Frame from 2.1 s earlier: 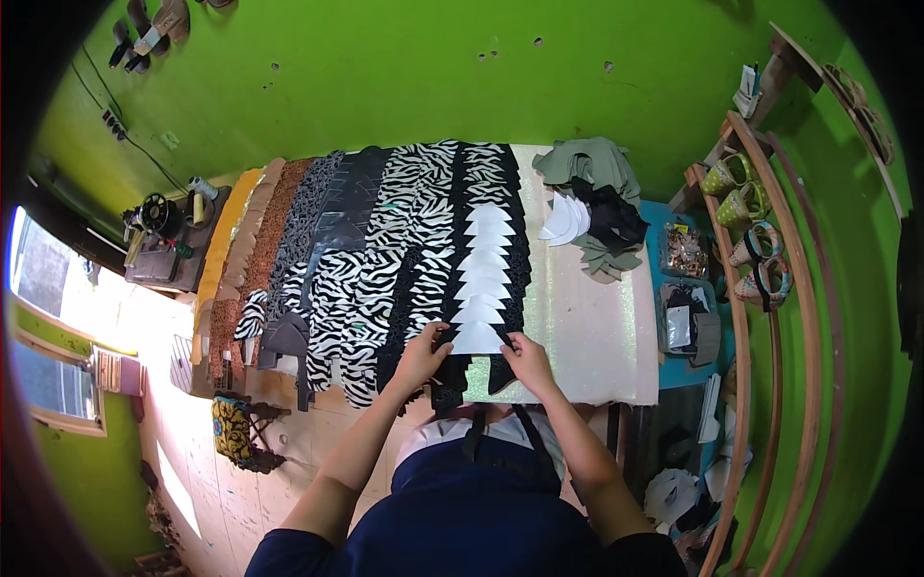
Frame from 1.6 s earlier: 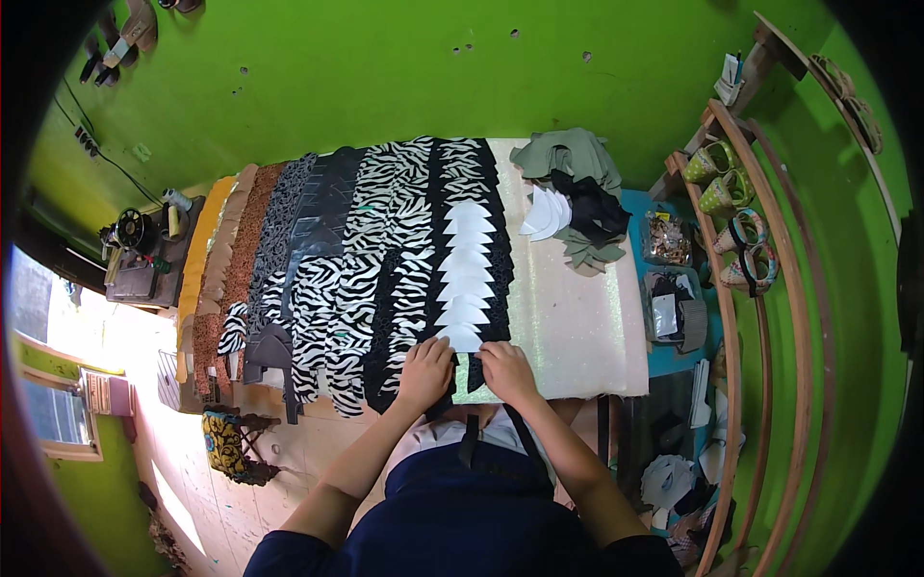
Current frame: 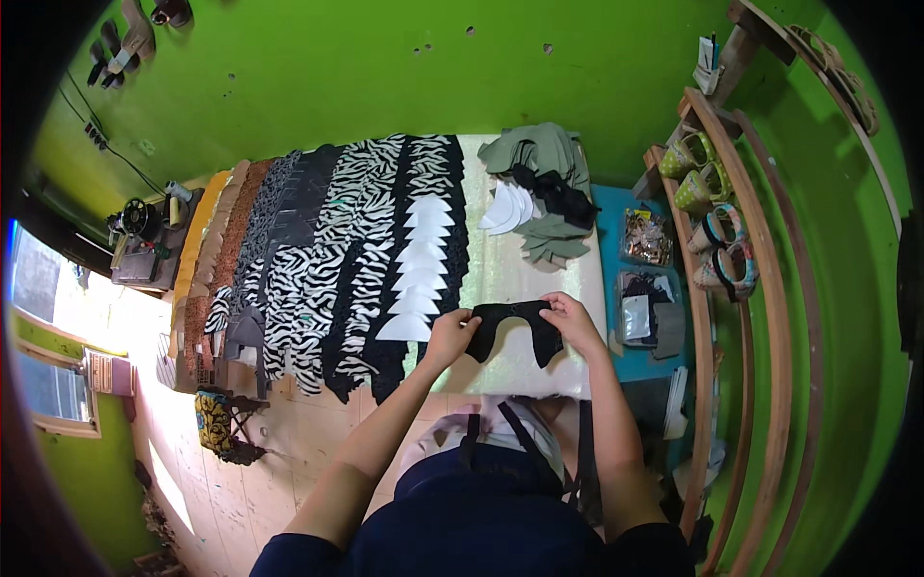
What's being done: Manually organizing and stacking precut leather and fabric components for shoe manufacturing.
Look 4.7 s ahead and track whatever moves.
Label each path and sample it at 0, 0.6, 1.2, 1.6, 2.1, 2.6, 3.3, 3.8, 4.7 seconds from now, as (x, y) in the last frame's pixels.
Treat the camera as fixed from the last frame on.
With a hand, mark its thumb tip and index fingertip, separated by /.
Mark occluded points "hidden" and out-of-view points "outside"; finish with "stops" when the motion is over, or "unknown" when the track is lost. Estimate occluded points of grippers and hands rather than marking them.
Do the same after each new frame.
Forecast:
black U-shaped shoe upper: (513, 317) (509, 323) (509, 323) (509, 323) (509, 323) (509, 323) (509, 323) (507, 329) (464, 351)
white half-moon piece: hidden hidden hidden (484, 210) (485, 254) (507, 313) (512, 317) (507, 318) (465, 340)
left hand: (480, 315)/(474, 319) (482, 300)/(482, 294) (499, 237)/(496, 228) (479, 218)/(473, 222) (479, 259)/(477, 255) (491, 316)/(485, 311) (485, 326)/(483, 312) (483, 330)/(485, 312) (447, 343)/(439, 335)
right hand: (540, 311)/(541, 299) (535, 290)/(537, 275) (512, 238)/(509, 220) (518, 247)/(511, 226) (492, 264)/(495, 250) (527, 315)/(530, 306) (496, 349)/(496, 318) (529, 341)/(535, 311) (498, 340)/(493, 334)

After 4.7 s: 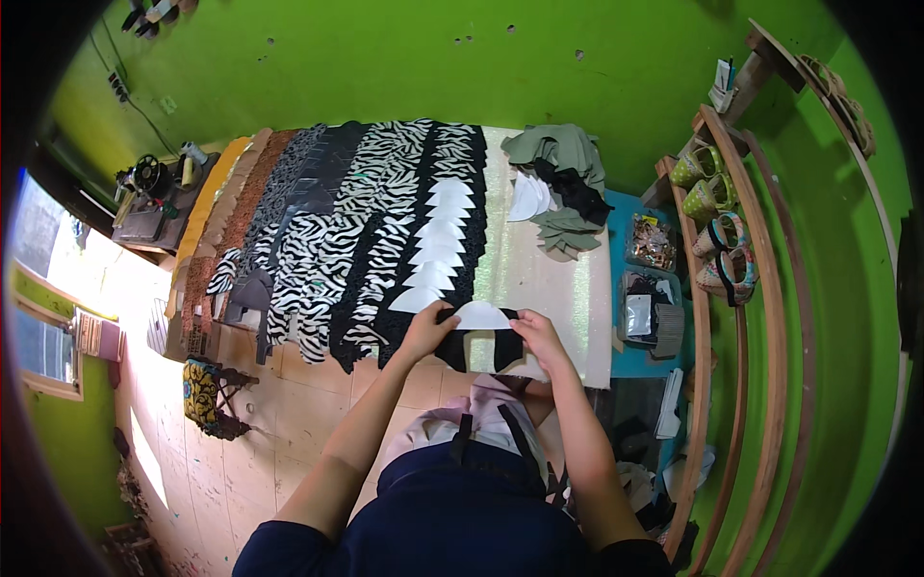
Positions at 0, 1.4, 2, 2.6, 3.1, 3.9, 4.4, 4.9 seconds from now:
black U-shaped shoe upper: (479, 327) (409, 324) stops
white half-moon piece: (481, 317) (421, 308) stops
black U-shaped shoe upper: hidden (578, 196) (575, 210) (545, 275) (515, 336) (525, 310) stops
black fabric cutout: hidden hidden (526, 187) (526, 187) (526, 187) (526, 187) (526, 187) (568, 184)
left hand: (461, 320)/(453, 312) (528, 272)/(528, 249) (536, 235)/(535, 214) (533, 290)/(516, 290) (497, 332)/(500, 323) (499, 308)/(500, 300) (517, 244)/(517, 231) (531, 218)/(514, 189)
right hand: (511, 322)/(506, 316) (571, 245)/(586, 234) (586, 241)/(592, 239) (574, 290)/(576, 285) (518, 337)/(520, 327) (547, 317)/(547, 307) (546, 222)/(547, 203) (588, 191)/(591, 169)

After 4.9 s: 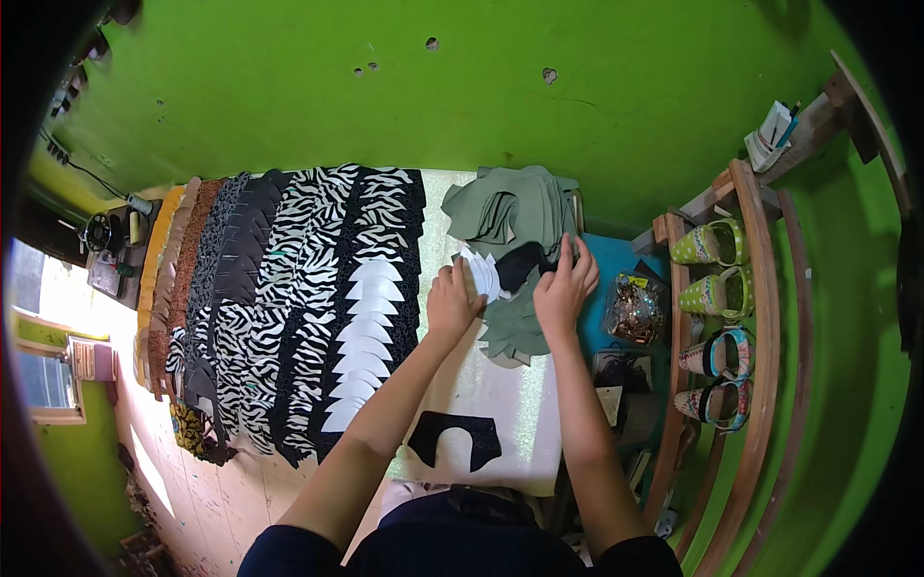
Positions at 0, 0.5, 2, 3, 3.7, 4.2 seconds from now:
white half-moon piece: hidden hidden (465, 415) (477, 393) (460, 405) (459, 411)
stack of white half-moon pieces: (481, 274) (460, 307) (454, 401) (458, 346) stops
left hand: (478, 295)/(455, 259) (455, 317)/(449, 300) (451, 404)/(454, 403) (464, 396)/(461, 387) (444, 412)/(441, 397) (436, 414)/(427, 394)
right hand: (549, 271)/(556, 242) (473, 317)/(482, 294) (465, 421)/(486, 401) (482, 395)/(479, 380) (474, 416)/(485, 403) (446, 447)/(459, 413)

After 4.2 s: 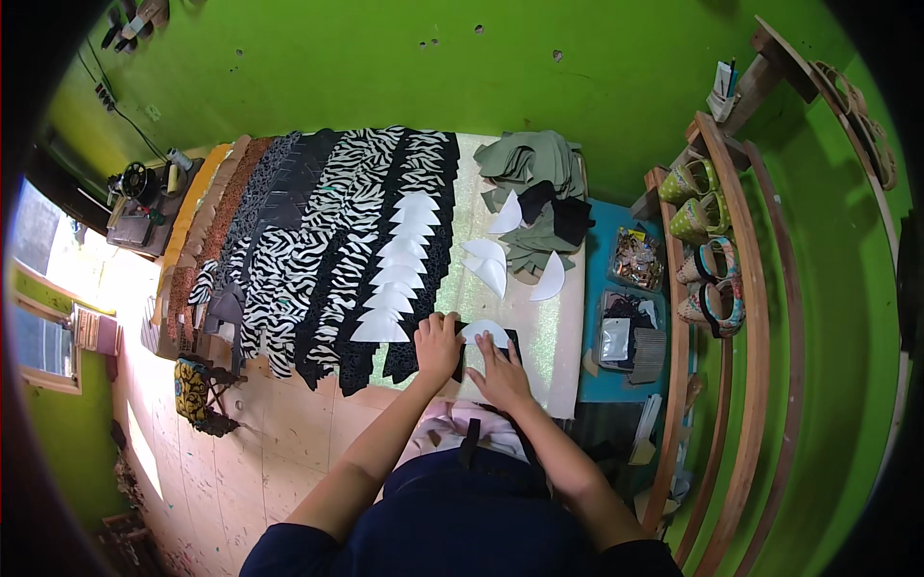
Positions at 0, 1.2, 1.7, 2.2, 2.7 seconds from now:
black U-shaped shoe upper: (484, 348) (426, 360) (387, 350) (386, 351) (389, 329)
white half-moon piece: (484, 333) (430, 347) (391, 336) (389, 338) (386, 314)
left hand: (461, 339)/(455, 314) (403, 356)/(395, 346) (364, 339)/(359, 328) (363, 342)/(361, 323) (419, 327)/(421, 314)
right hand: (470, 370)/(484, 334) (451, 353)/(456, 344) (415, 347)/(426, 337) (419, 354)/(427, 343) (469, 329)/(469, 324)

